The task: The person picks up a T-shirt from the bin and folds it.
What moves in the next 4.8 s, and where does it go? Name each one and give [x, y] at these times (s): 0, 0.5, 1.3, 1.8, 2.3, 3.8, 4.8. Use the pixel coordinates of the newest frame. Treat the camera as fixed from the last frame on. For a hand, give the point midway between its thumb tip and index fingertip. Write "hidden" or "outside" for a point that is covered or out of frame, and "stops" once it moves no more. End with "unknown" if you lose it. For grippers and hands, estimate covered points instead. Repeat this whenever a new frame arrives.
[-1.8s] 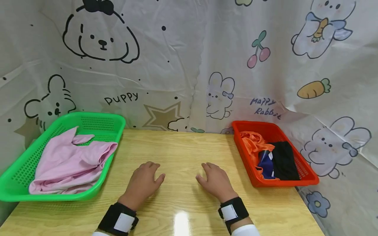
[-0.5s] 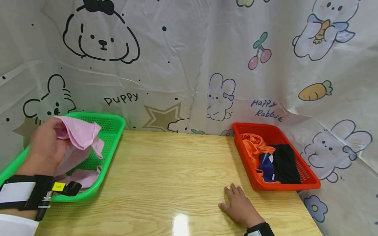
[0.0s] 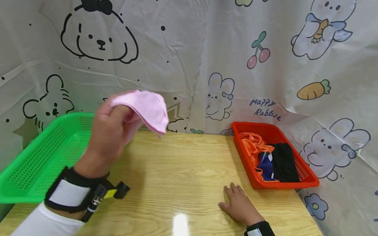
pink T-shirt: [142, 111] [140, 148] [138, 184] [155, 194] [163, 193] [175, 186] [175, 193]
right hand: [216, 192] [217, 192] [216, 191] [185, 200] [203, 199] [187, 180] [199, 165]

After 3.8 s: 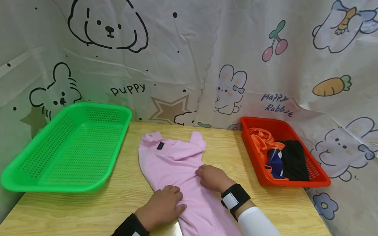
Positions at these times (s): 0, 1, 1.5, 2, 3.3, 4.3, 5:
pink T-shirt: [183, 180] [183, 187] [182, 190] [192, 210] [183, 196] [186, 203] [184, 199]
left hand: [180, 200] [149, 178] [149, 176] [157, 209] [156, 196] [169, 188] [158, 189]
right hand: [194, 175] [207, 160] [216, 176] [224, 192] [225, 191] [201, 178] [211, 177]

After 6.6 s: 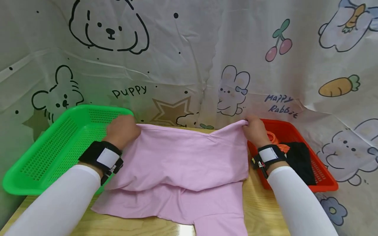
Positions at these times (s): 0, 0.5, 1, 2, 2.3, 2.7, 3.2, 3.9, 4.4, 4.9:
pink T-shirt: [183, 174] [184, 176] [182, 178] [186, 162] [183, 160] [185, 165] [186, 175] [191, 173] [189, 170] [184, 170]
left hand: [132, 131] [138, 132] [154, 166] [161, 164] [146, 181] [134, 189] [129, 205] [129, 180] [142, 153] [143, 178]
right hand: [237, 124] [230, 126] [210, 155] [214, 155] [219, 177] [223, 212] [244, 205] [242, 168] [223, 152] [218, 189]

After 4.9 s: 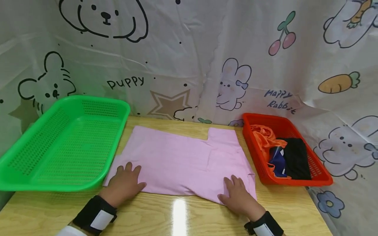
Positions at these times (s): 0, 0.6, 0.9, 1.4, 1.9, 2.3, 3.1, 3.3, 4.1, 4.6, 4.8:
pink T-shirt: [183, 165] [185, 177] [187, 193] [186, 193] [185, 191] [188, 179] [185, 186] [182, 186] [184, 169] [192, 181] [195, 178]
left hand: [141, 174] [141, 192] [137, 203] [153, 156] [149, 158] [147, 142] [131, 182] [139, 184] [154, 170] [161, 214] [181, 220]
right hand: [217, 184] [223, 192] [227, 207] [216, 143] [219, 147] [228, 131] [229, 206] [227, 200] [218, 171] [205, 160] [196, 157]

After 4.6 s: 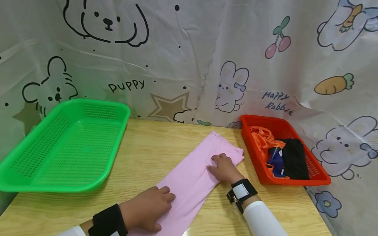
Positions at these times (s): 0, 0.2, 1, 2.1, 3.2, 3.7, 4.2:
pink T-shirt: [192, 182] [195, 179] [182, 166] [176, 173] [176, 161] [178, 165] [185, 183]
left hand: [162, 215] [181, 220] [182, 178] unknown
right hand: [205, 161] [196, 158] [187, 194] [188, 216] [187, 173] [192, 195] [202, 156]

